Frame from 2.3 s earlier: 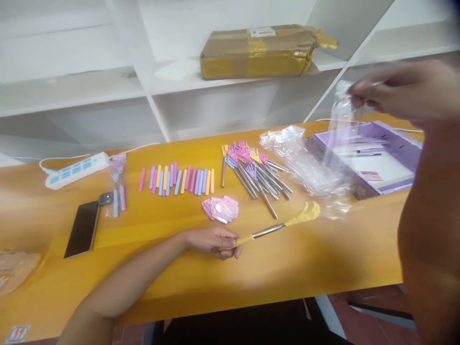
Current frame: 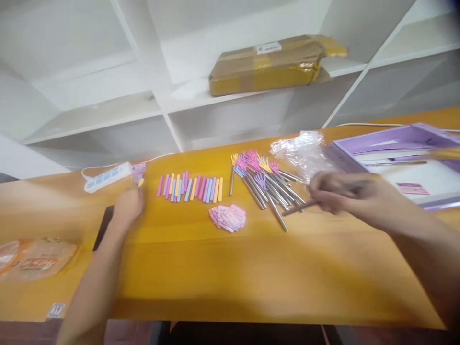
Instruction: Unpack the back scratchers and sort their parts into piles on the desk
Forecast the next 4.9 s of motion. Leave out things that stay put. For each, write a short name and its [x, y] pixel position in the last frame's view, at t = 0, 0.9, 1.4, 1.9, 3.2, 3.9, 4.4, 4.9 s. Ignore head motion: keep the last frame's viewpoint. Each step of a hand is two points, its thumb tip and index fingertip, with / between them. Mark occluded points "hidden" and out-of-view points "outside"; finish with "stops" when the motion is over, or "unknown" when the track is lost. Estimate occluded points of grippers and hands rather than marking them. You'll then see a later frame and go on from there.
yellow back scratcher: [338, 192] [277, 184] hidden hidden hidden hidden hidden hidden
yellow handle grip: [141, 183] [163, 187] stops
purple back scratcher: hidden hidden [138, 193] hidden [218, 250] [211, 261] [221, 261] [264, 241]
purple handle grip: hidden hidden [139, 208] hidden [197, 276] [183, 268] [202, 285] [238, 254]
clear plastic wrapper: hidden hidden [138, 200] [211, 260] [212, 254] [221, 259] [216, 263] [292, 166]
pink label card: [139, 169] [139, 169] [137, 170] [231, 211] [242, 214] [237, 208] [225, 215] hidden
left hand: [142, 188]/[140, 189] [150, 179]/[150, 184] [147, 187]/[135, 182] unknown
right hand: [301, 187]/[323, 196] [274, 177]/[277, 181] [271, 194]/[278, 206] [247, 219]/[248, 199] unknown

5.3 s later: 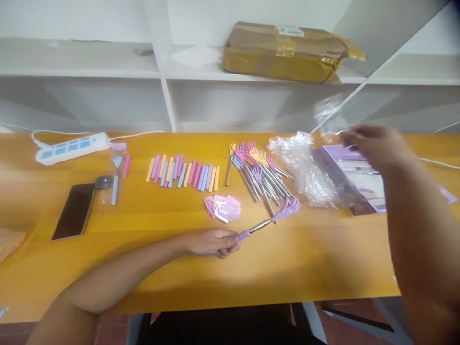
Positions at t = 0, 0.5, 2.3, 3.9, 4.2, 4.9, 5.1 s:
purple back scratcher: [270, 220] [265, 210] [295, 160] [279, 172] stops
purple handle grip: [242, 236] [239, 231] [147, 160] [149, 166] stops
clear plastic wrapper: [332, 117] [298, 160] hidden hidden hidden hidden hidden
blue back scratcher: [117, 168] [117, 168] [117, 168] [122, 166] [149, 183] [226, 234] [226, 239]
blue handle grip: [115, 190] [115, 190] hidden [128, 192] [145, 208] [208, 268] [204, 270]
clear plastic wrapper: [114, 178] [114, 178] hidden [121, 185] [204, 236] [219, 244] [216, 250]
pink label card: [119, 147] [119, 147] [119, 147] [117, 142] [239, 199] [244, 205] [245, 210]
pink handle grip: [126, 166] [126, 166] [126, 160] [144, 165] stops
left hand: [242, 238]/[227, 252] [241, 236]/[233, 247] [146, 162]/[141, 165] [121, 161]/[109, 144] unknown
right hand: [339, 131]/[343, 139] [293, 157]/[296, 148] [293, 162]/[307, 169] [276, 187]/[280, 198] [245, 211]/[248, 198] [247, 210]/[248, 204] [252, 205]/[250, 200]

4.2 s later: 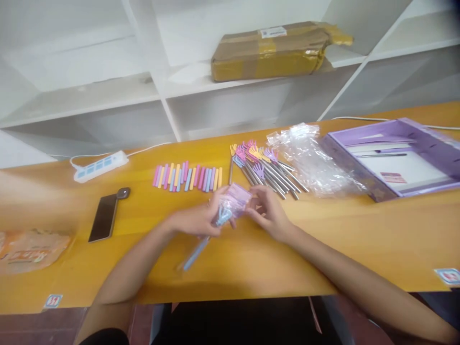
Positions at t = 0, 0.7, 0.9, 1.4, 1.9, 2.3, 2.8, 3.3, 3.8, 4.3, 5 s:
blue back scratcher: [159, 190] [232, 229] [232, 234] [232, 232] [227, 242] [230, 235] [265, 203] [246, 208] [250, 206] [250, 204] [267, 226]
blue handle grip: [159, 212] [218, 259] [214, 261] [215, 261] [204, 263] [212, 265] [241, 224] [232, 226] [232, 228] [233, 227] [239, 229]
clear plastic wrapper: [210, 233] [231, 234] [229, 239] [229, 238] [226, 243] [227, 237] [317, 140] [343, 81] [325, 163] [313, 167] [314, 167]
pink label card: [239, 196] [246, 201] [247, 206] [249, 207] [253, 194] [239, 199] hidden hidden hidden hidden hidden
right hand: [245, 207]/[248, 195] [249, 206]/[248, 200] [254, 202]/[250, 197] [254, 204]/[254, 204] [257, 185]/[256, 193] [255, 207]/[247, 212] [312, 126]/[308, 142] [309, 126]/[310, 136] [315, 140]/[315, 134] [287, 146]/[287, 141] [241, 222]/[255, 238]

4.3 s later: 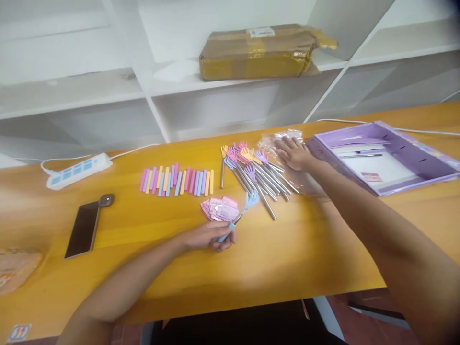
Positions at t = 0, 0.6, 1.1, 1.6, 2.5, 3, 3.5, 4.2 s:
blue back scratcher: [244, 210] [262, 233] [321, 249] [310, 158] [268, 172] stops
blue handle grip: [226, 233] [232, 234] [210, 249] [133, 173] [147, 177] [149, 183] stops
left hand: [232, 228]/[233, 242] [234, 238]/[227, 237] [214, 261]/[209, 262] [132, 178]/[130, 176] [143, 180]/[145, 178] [144, 190]/[145, 187] [144, 195]/[146, 185] [147, 193]/[148, 184]
right hand: [277, 147]/[277, 142] [234, 229]/[249, 245] [287, 244]/[306, 263] [290, 157]/[312, 167] [261, 166]/[260, 167] [276, 188]/[272, 190] [276, 179]/[270, 172] [271, 180]/[267, 174]

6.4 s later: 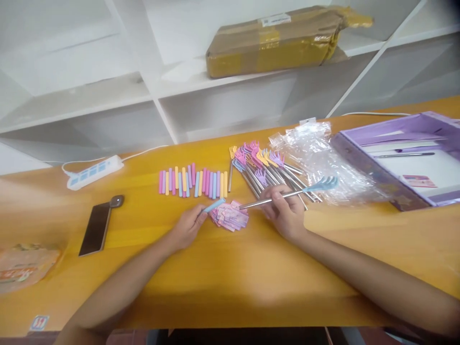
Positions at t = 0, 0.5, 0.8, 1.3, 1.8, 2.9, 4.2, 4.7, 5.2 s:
blue back scratcher: [291, 195] [275, 197] [273, 198] [276, 201] [253, 186] [244, 205] [234, 209] [228, 161] [227, 163]
blue handle grip: [213, 206] [220, 215] [221, 214] [221, 215] [209, 201] [211, 208] [209, 206] [196, 167] [200, 168]
left hand: [206, 213]/[209, 217] [210, 217]/[219, 222] [210, 217]/[221, 221] [210, 218]/[219, 222] [197, 202]/[203, 206] [199, 209]/[205, 208] [200, 205]/[205, 207] [186, 172]/[180, 181] [192, 170]/[193, 173]
right hand: [273, 193]/[268, 199] [263, 198]/[258, 202] [262, 199]/[256, 203] [259, 204]/[249, 207] [281, 169]/[281, 177] [258, 209]/[258, 203] [244, 219]/[243, 209] [243, 162]/[237, 160] [245, 158]/[236, 163]

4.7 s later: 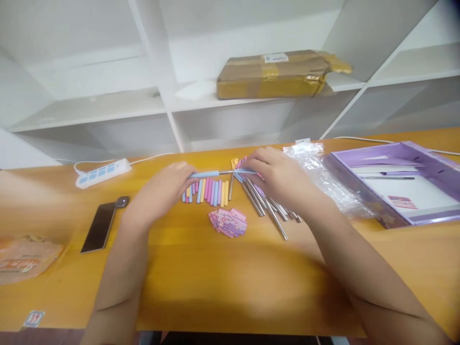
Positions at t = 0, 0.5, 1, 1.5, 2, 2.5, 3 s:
blue back scratcher: [234, 172] [232, 173] [250, 137] [257, 135] [256, 130] [255, 137] [232, 176]
blue handle grip: [205, 174] [208, 176] [135, 155] [144, 152] [140, 146] [151, 154] hidden
left hand: [197, 178]/[190, 186] [201, 177]/[201, 180] [136, 156]/[137, 156] [141, 154]/[143, 152] [135, 148]/[138, 143] [147, 155]/[153, 153] unknown
right hand: [246, 173]/[242, 171] [248, 170]/[240, 174] [349, 116]/[349, 120] [365, 122]/[366, 115] [368, 118]/[370, 111] [348, 120]/[351, 121] [243, 175]/[244, 179]

